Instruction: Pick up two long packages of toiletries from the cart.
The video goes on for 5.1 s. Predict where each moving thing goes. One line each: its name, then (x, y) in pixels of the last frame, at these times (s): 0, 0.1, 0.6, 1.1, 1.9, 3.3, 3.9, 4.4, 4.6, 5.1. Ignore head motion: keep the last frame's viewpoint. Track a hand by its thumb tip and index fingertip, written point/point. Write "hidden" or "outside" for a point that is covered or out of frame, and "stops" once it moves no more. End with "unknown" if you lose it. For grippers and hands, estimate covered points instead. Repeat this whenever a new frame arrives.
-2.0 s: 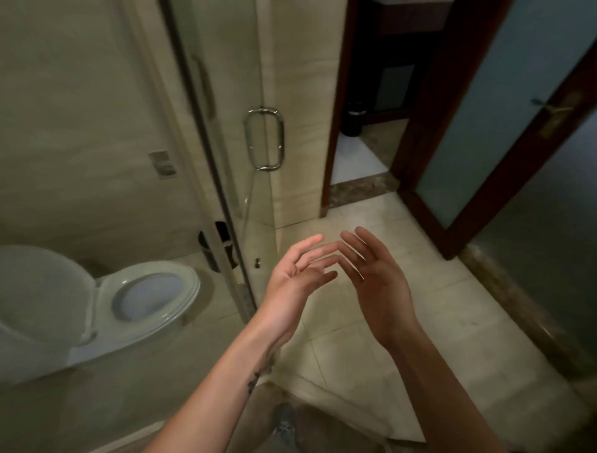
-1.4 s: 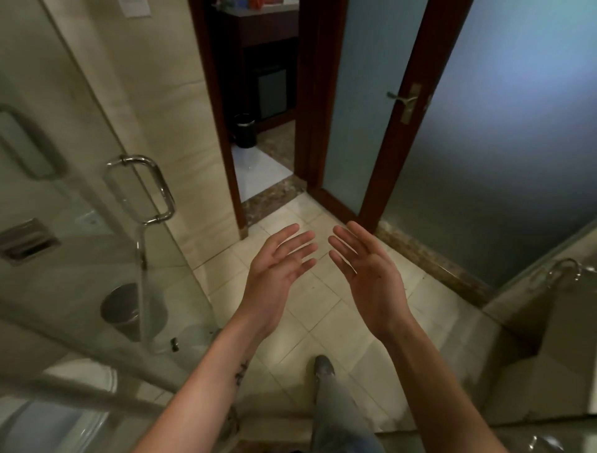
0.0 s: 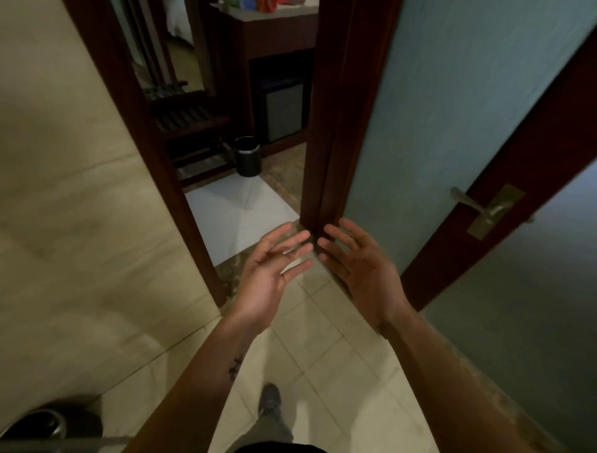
left hand: (292, 252)/(292, 225) (283, 221)/(285, 197) (277, 123)/(275, 122) (267, 83)/(265, 72) (184, 32)/(178, 24) outside outside outside outside outside
right hand: (348, 251)/(339, 222) (334, 219)/(327, 193) (314, 128)/(311, 114) (295, 72)/(288, 67) (202, 22)/(195, 16) outside outside outside outside outside

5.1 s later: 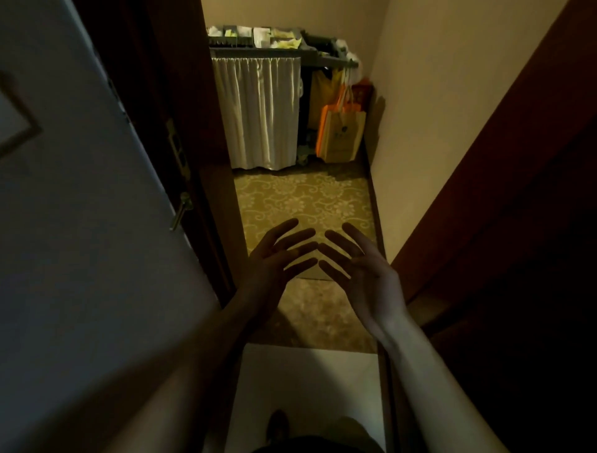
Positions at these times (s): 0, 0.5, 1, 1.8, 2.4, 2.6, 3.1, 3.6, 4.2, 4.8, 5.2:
long yellow-green toiletry packet: hidden hidden hidden hidden hidden hidden hidden hidden (224, 15) (224, 27) (222, 17)
left hand: (298, 243)/(296, 218) (307, 143)/(306, 129) (311, 88)/(308, 79) (264, 39)/(261, 33) (247, 20)/(243, 15) (243, 18)/(240, 13) (228, 11)/(225, 7) (214, 6)/(213, 3) (216, 12)/(214, 12) (214, 12)/(213, 15) (214, 18)/(214, 15)
right hand: (351, 251)/(342, 221) (344, 147)/(338, 135) (338, 88)/(331, 81) (287, 35)/(281, 31) (264, 15)/(259, 12) (259, 10)/(253, 8) (242, 6)/(237, 5) outside/(225, 0) (226, 16)/(223, 13) (223, 27)/(223, 29) (224, 18)/(222, 15)

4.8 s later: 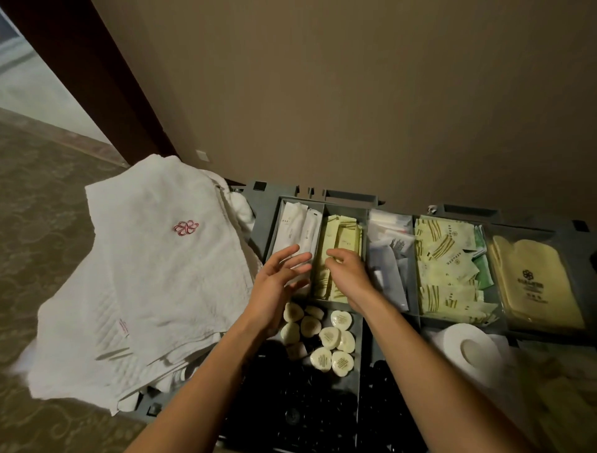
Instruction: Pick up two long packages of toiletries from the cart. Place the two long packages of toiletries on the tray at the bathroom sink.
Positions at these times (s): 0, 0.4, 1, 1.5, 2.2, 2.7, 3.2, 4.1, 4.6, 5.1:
long yellow-green toiletry packet: (329, 250) (330, 250) (285, 246) (255, 242) (261, 248) (270, 254) (299, 267) outside hidden hidden
long white toiletry packet: hidden hidden hidden (287, 239) (301, 244) (310, 262) (341, 295) outside hidden hidden
left hand: (303, 271)/(300, 249) (297, 267)/(301, 248) (274, 263)/(279, 246) (253, 261)/(254, 242) (255, 269)/(256, 247) (264, 277)/(265, 253) (284, 286)/(293, 264) outside unknown
right hand: (327, 261)/(324, 250) (336, 259)/(332, 241) (316, 248)/(306, 236) (285, 256)/(278, 241) (294, 259)/(296, 246) (304, 274)/(309, 245) (354, 273)/(339, 272) outside unknown

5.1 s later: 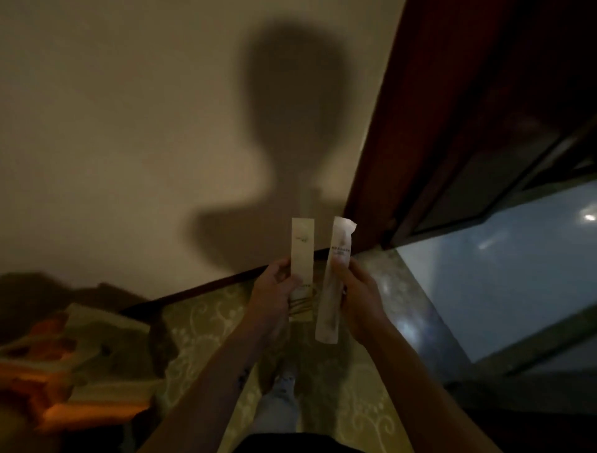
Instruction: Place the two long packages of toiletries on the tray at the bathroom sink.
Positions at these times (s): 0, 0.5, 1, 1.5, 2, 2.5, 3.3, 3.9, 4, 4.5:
long yellow-green toiletry packet: (302, 269) (381, 192) (511, 185) outside outside outside outside outside outside outside
long white toiletry packet: (335, 279) (410, 210) (538, 206) outside outside outside outside outside outside outside
left hand: (297, 276)/(298, 262) (376, 188)/(384, 189) (504, 180)/(514, 181) outside outside outside outside outside outside outside
right hand: (334, 262)/(326, 255) (421, 207)/(416, 202) (559, 201)/(544, 199) outside outside outside outside outside outside outside

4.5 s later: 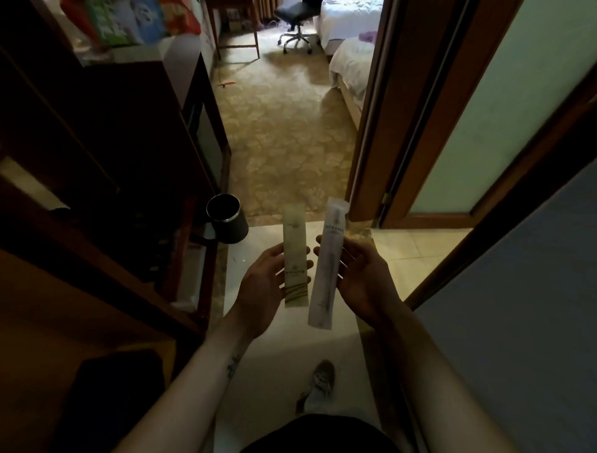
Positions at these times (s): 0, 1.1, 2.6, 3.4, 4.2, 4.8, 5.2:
long yellow-green toiletry packet: (295, 255) (397, 95) outside outside outside outside outside
long white toiletry packet: (328, 263) (411, 98) outside outside outside outside outside
left hand: (285, 247)/(297, 239) (383, 82)/(398, 93) outside outside outside outside outside
right hand: (347, 237)/(328, 231) (424, 89)/(415, 89) outside outside outside outside outside

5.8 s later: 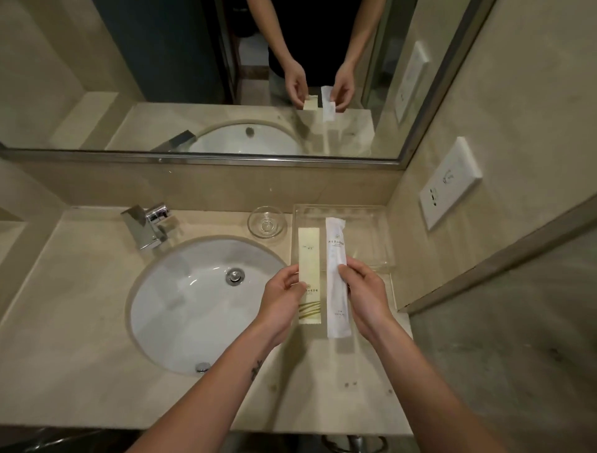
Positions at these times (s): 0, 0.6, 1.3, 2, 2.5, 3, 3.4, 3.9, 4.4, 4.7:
long yellow-green toiletry packet: (309, 275) (298, 238) (298, 235) stops
long white toiletry packet: (337, 277) (319, 242) stops
left hand: (303, 288)/(307, 267) (288, 244)/(291, 230) (291, 239)/(291, 232) (297, 243)/(298, 226) (298, 241)/(298, 225) (299, 240)/(299, 223) (300, 239)/(298, 223) (299, 247)/(294, 226) (293, 259)/(292, 236) (292, 273)/(301, 249)
right hand: (340, 270)/(338, 262) (325, 234)/(324, 228) (318, 232)/(320, 225) (314, 243)/(316, 224) (314, 242)/(316, 224) (314, 241)/(316, 223) (314, 241)/(315, 223) (319, 245)/(321, 226) (332, 254)/(337, 236) (337, 276)/(348, 255)

